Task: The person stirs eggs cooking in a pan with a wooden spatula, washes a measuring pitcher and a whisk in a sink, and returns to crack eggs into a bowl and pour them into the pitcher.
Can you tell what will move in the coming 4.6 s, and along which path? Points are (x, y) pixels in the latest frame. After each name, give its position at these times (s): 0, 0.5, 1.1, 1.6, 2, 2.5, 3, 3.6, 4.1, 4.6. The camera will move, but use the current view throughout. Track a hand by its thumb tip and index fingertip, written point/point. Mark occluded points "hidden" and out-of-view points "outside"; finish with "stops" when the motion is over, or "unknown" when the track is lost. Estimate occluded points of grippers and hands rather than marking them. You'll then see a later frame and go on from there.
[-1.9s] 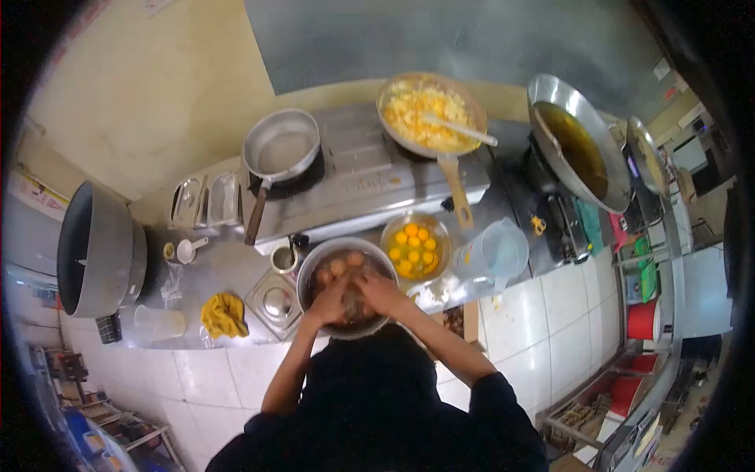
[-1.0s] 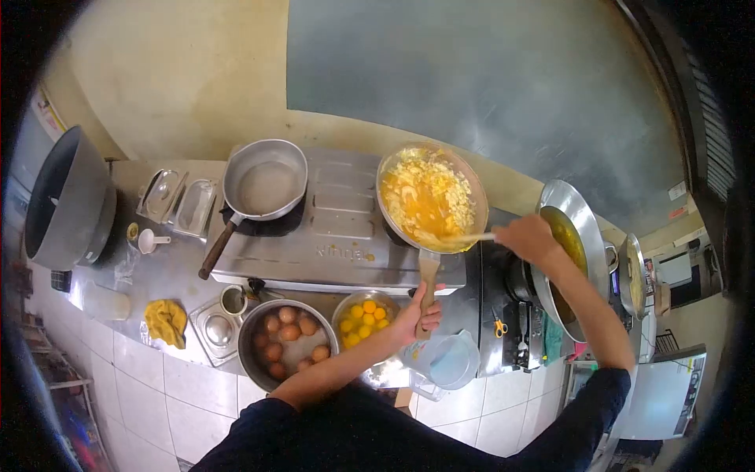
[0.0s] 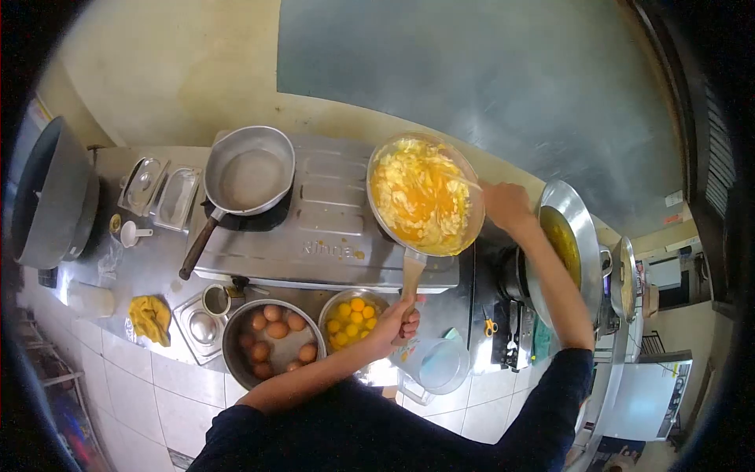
pale spatula: (467, 183) (465, 209) (409, 193) (434, 244) (416, 188) (478, 184) (409, 176) (450, 244) (444, 181) (445, 231)
left hand: (411, 292)/(422, 304) (406, 293)/(415, 312) (403, 292)/(407, 311) (384, 283)/(392, 307) (385, 284)/(390, 309) (386, 286)/(394, 311) (386, 283)/(387, 311) (396, 284)/(403, 308) (399, 288)/(401, 313) (411, 281)/(417, 307)
right hand: (492, 199)/(485, 185) (474, 234)/(473, 218) (449, 211)/(434, 193) (479, 263)/(456, 246) (441, 212)/(435, 194) (497, 200)/(495, 198) (445, 198)/(437, 181) (483, 264)/(470, 246) (456, 199)/(451, 182) (470, 240)/(463, 230)

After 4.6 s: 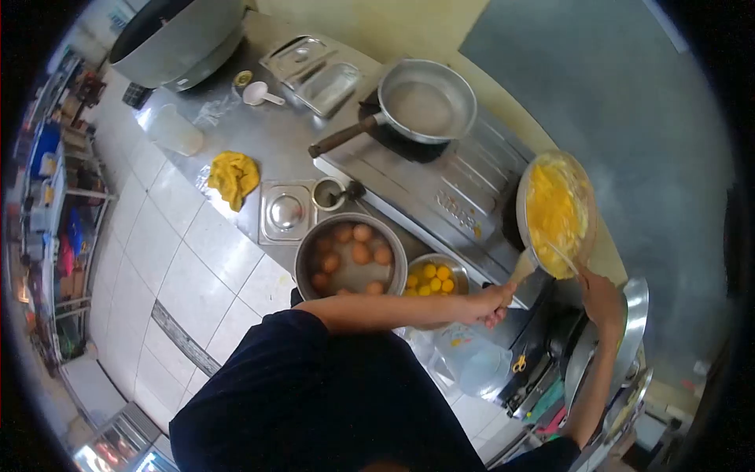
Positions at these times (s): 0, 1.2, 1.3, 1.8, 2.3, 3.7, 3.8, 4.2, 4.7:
small steel bowl: (435, 283) (432, 295) (428, 302) (392, 349) (399, 433) (514, 429) (516, 428) (520, 428) (401, 402)
left hand: (514, 281)/(505, 305) (341, 296)/(372, 285) (334, 297)/(364, 286) (360, 293)/(364, 283) (387, 379)/(395, 368) (458, 398)/(463, 391) (460, 401)/(466, 391) (464, 393)/(466, 380) (398, 333)/(414, 320)
right hand: (580, 275)/(577, 264) (418, 325)/(424, 317) (414, 329)/(424, 323) (378, 374)/(386, 368) (383, 453)/(388, 447) (488, 447)/(509, 455) (486, 445)/(509, 455) (485, 435)/(503, 456) (384, 416)/(390, 411)

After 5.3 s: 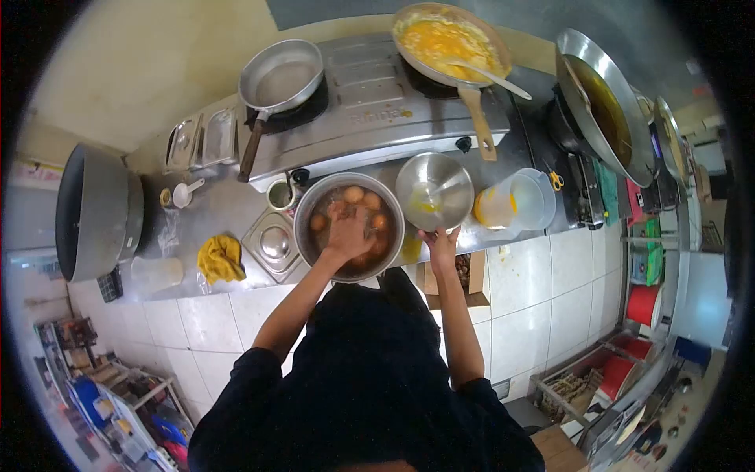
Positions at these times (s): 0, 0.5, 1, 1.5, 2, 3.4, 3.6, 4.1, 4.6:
brown egg: hidden hidden hidden (347, 216) (406, 185) (437, 174) (456, 198) hidden hidden
brown egg: hidden hidden hidden (331, 215) (376, 188) (420, 168) (409, 178) (396, 198) (383, 217)
brown egg: hidden hidden hidden hidden hidden hidden hidden (357, 218) (407, 203)
left hand: (374, 236)/(363, 205) (377, 226)/(383, 212) (387, 224)/(385, 213) (313, 203)/(337, 198) (368, 185)/(372, 176) (432, 187)/(430, 165) (430, 201)/(421, 184) (359, 230)/(358, 211) (392, 196)/(396, 200)
right hand: (440, 228)/(454, 219) (372, 252)/(372, 250) (374, 257)/(370, 247) (350, 230)/(352, 204) (405, 195)/(411, 169) (436, 185)/(438, 164) (448, 210)/(463, 191) (501, 285)/(519, 276) (401, 218)/(405, 192)

